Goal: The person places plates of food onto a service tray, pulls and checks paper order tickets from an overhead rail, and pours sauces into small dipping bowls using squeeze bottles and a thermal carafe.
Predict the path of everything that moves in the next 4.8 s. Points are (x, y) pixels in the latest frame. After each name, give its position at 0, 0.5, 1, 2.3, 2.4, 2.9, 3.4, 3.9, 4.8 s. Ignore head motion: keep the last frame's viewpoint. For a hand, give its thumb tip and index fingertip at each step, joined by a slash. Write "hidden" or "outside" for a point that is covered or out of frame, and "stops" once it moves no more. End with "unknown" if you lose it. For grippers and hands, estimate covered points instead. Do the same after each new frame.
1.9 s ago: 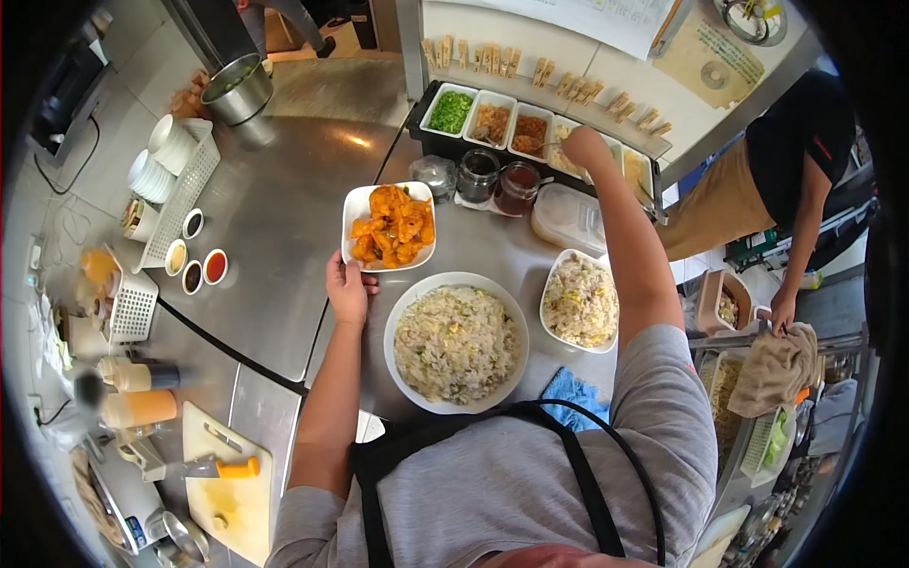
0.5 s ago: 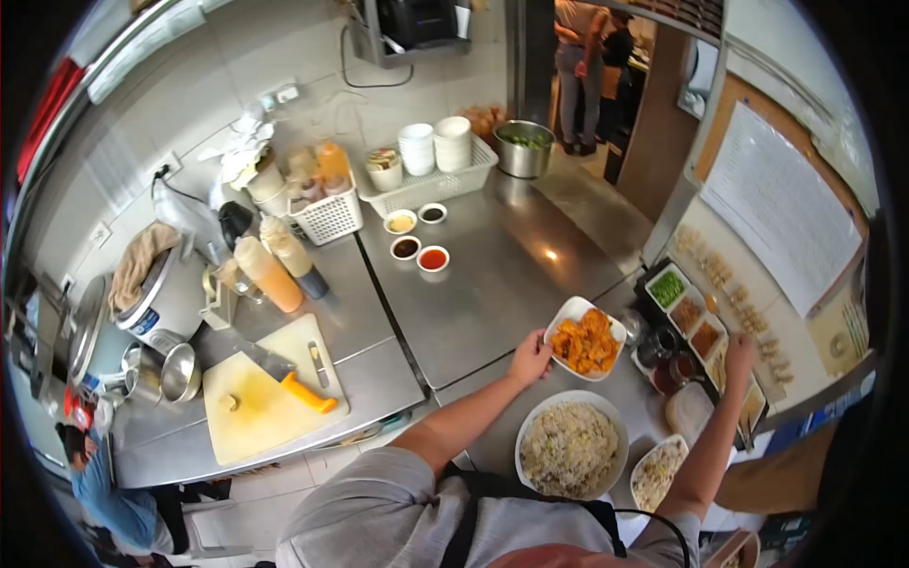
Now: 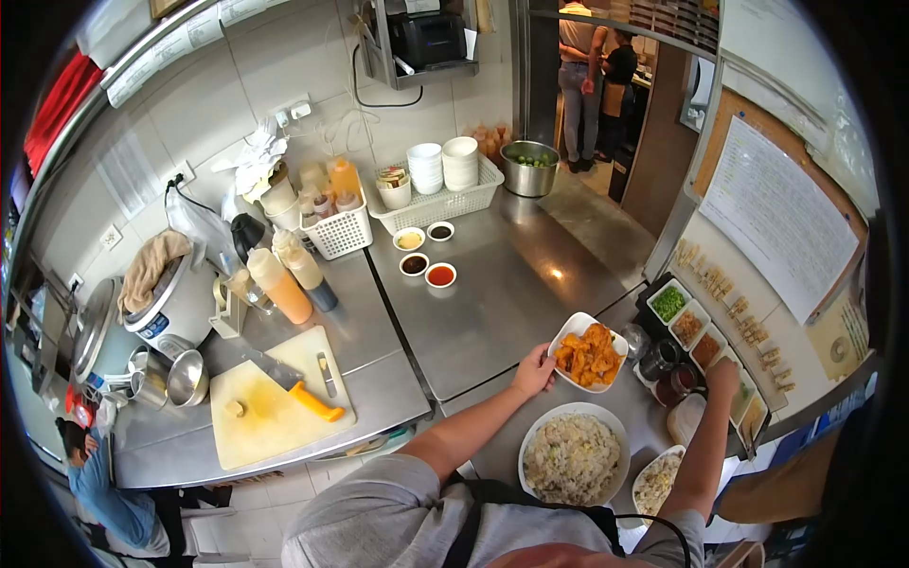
left hand: (553, 357)/(555, 346) (538, 328)/(541, 323) (412, 10)/(410, 18) outside outside outside outside outside outside
right hand: (719, 365)/(722, 365) (632, 317)/(639, 307) (483, 294)/(491, 291) stops

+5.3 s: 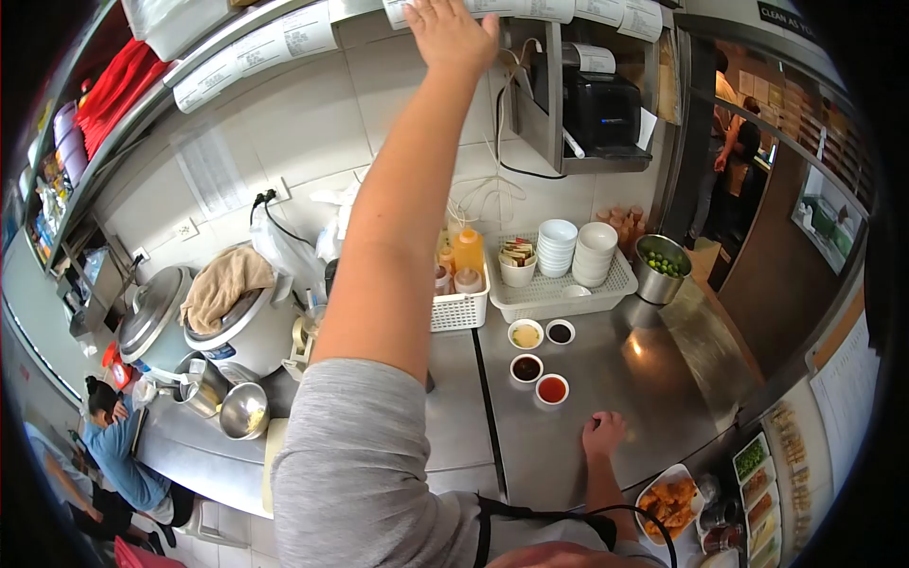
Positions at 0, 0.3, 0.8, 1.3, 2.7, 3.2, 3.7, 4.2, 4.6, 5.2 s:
white paper order ticket: (592, 58) (592, 58) (592, 58) (592, 58) (592, 58) (592, 58) (600, 60) (611, 62) (305, 179) (172, 484)
white paper order ticket: hidden hidden hidden hidden hidden hidden hidden hidden (314, 266) (215, 440)
white paper order ticket: hidden hidden hidden hidden hidden hidden hidden hidden (311, 340) (211, 454)
white paper order ticket: (308, 30) (308, 30) (307, 27) (363, 21) hidden hidden hidden hidden hidden hidden
left hand: (492, 16)/outside (490, 24)/outside (320, 27)/(320, 32) (352, 0)/(361, 17) (228, 67)/(233, 69) (279, 51)/(297, 61) (587, 67)/(569, 54) (577, 65)/(575, 67) (275, 199)/(275, 190) (170, 493)/(169, 490)
right hand: (594, 423)/(596, 418) (595, 424)/(598, 421) (593, 424)/(596, 419) (594, 423)/(597, 419) (593, 422)/(597, 418) (594, 423)/(598, 419) (594, 422)/(597, 417) (595, 422)/(598, 418) (598, 424)/(601, 420) (450, 375)/(448, 362)

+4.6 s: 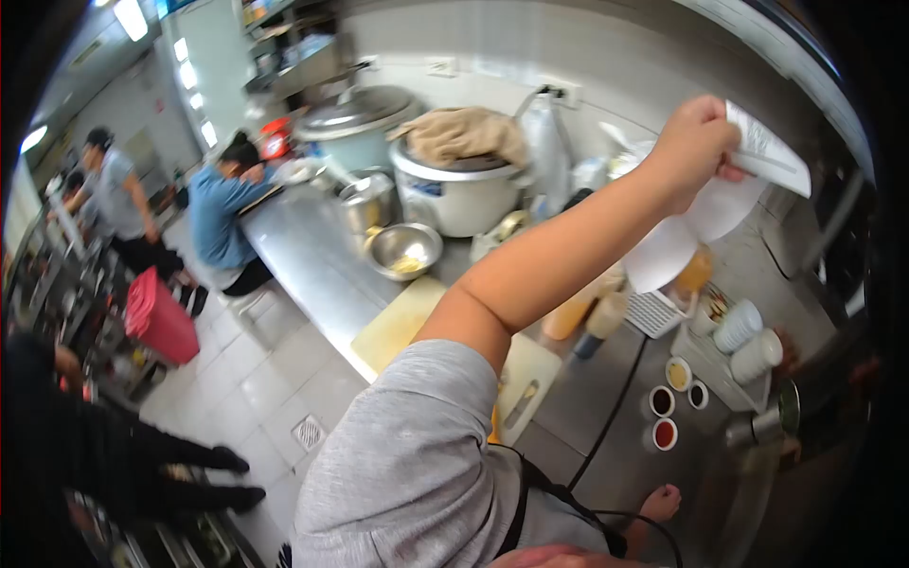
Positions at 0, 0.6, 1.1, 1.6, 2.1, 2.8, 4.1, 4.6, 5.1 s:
white paper order ticket: (767, 151) (320, 270) (312, 324) (472, 120) hidden hidden hidden hidden hidden
white paper order ticket: (721, 207) (425, 263) (307, 290) (299, 276) (306, 292) (257, 282) (95, 309) (70, 343) (66, 458)
white paper order ticket: (660, 256) (396, 271) (290, 280) (274, 263) (284, 277) (286, 309) (84, 295) (73, 294) (59, 402)
left hand: (736, 135)/(734, 127) (298, 278)/(300, 274) (280, 310)/(324, 320) (296, 276)/(316, 274) (300, 291)/(318, 291) (277, 314)/(272, 284) (96, 308)/(90, 315) (69, 347)/(69, 347) (68, 456)/(66, 461)
right hand: (667, 491)/(670, 489) (670, 366)/(668, 353) (317, 324)/(310, 317) (500, 131)/(497, 98) outside (264, 278)/(269, 244) (89, 297)/(88, 298) (76, 296)/(75, 296) (64, 399)/(59, 402)

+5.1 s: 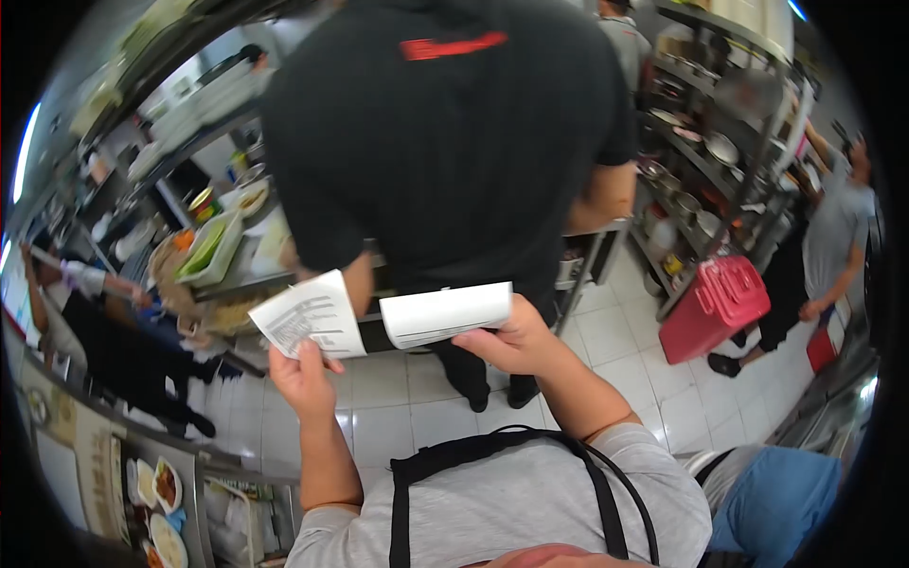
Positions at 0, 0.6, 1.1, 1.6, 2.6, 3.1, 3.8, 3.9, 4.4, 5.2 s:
white paper order ticket: (308, 318) (214, 200) outside outside hidden hidden hidden hidden hidden hidden
white paper order ticket: (446, 314) (270, 298) (329, 212) (406, 181) (723, 369) (764, 310) (793, 251) (793, 247) (799, 180) hidden
left hand: (306, 337)/(302, 320) (214, 217)/(213, 209) (340, 5)/(343, 9) outside (693, 334)/(694, 326) (763, 302)/(761, 300) (787, 244)/(787, 243) (787, 240)/(787, 239) (797, 168)/(797, 161) (785, 144)/(785, 138)
right hand: (460, 340)/(443, 319) (292, 294)/(279, 286) (344, 215)/(342, 209) (408, 192)/(405, 180) (717, 384)/(717, 369) (768, 322)/(762, 315) (801, 260)/(796, 249) (801, 257)/(796, 249) (804, 188)/(801, 182) (748, 52)/(745, 47)

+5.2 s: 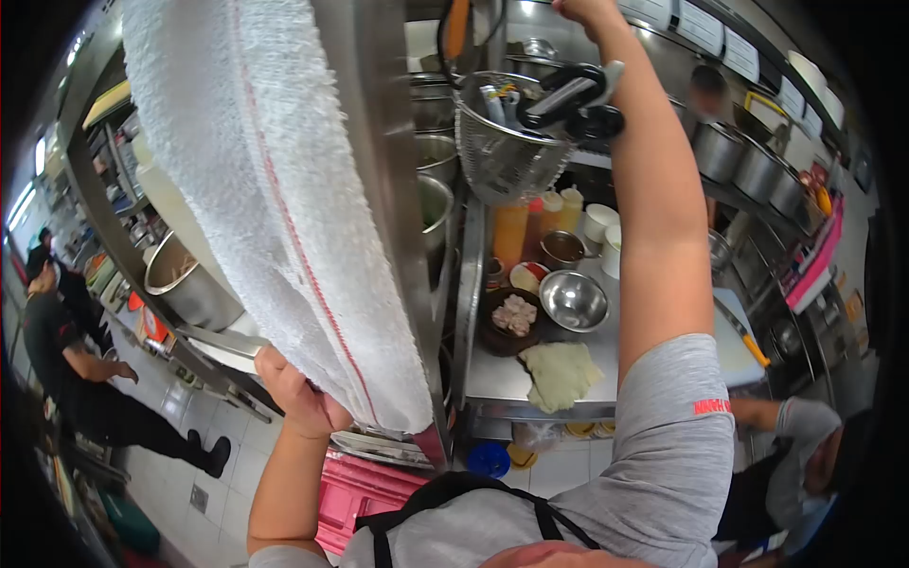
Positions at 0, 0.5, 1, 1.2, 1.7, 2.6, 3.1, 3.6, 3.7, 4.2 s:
left hand: (340, 369)/(326, 344) (342, 376)/(322, 348) (224, 493)/(201, 477) (187, 508)/(184, 496) (134, 535)/(137, 535) (106, 526)/(108, 527) (71, 476)/(72, 476) (54, 449)/(56, 449) (52, 443)/(53, 443) (49, 407)/(50, 407)
right hand: outside (666, 55)/(674, 45) (459, 453)/(458, 435) (315, 477)/(316, 467) (99, 455)/(100, 455) unknown

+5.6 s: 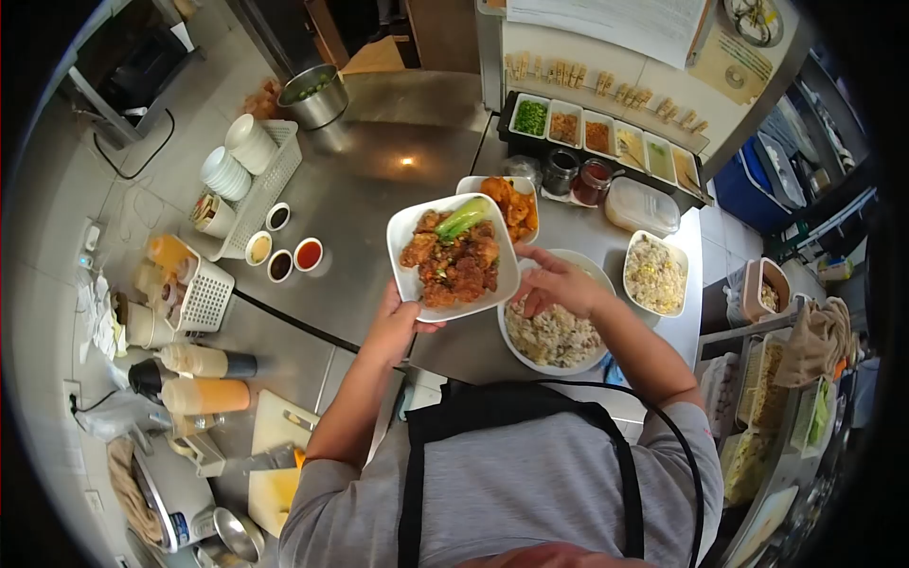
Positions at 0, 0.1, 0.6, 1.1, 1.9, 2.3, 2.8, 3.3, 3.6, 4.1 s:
white square bowl of brown fried chicken: (453, 257) (430, 244) (463, 221) (492, 224) (510, 217) (490, 215) (446, 253) (431, 267) (413, 265) (368, 298)
piece of green bok choy: (463, 219) (436, 206) (476, 179) (503, 191) (525, 204) (502, 202) (451, 245) (436, 259) (417, 257) (365, 292)
wooden clothespin: hidden hidden hidden hidden (668, 108) (580, 117) (438, 192) (416, 206) (395, 206) (342, 244)
blue cloth: (615, 373) (615, 373) (615, 373) (615, 373) (615, 373) (615, 373) (615, 373) (615, 373) (635, 350) (486, 254)
left hand: (418, 307)/(418, 275) (396, 294)/(397, 263) (426, 262)/(430, 235) (459, 257)/(461, 234) (482, 262)/(478, 233) (464, 260)/(460, 232) (411, 290)/(413, 261) (393, 300)/(400, 277) (378, 301)/(385, 277) (342, 338)/(345, 313)
right hand: (528, 271)/(519, 252) (536, 240)/(526, 229) (508, 179)/(496, 164) (529, 199)/(532, 182) (670, 102)/(673, 100) (613, 107)/(614, 109) (441, 180)/(448, 175) (648, 300)/(653, 293) (610, 361)/(624, 338) (497, 257)/(503, 231)

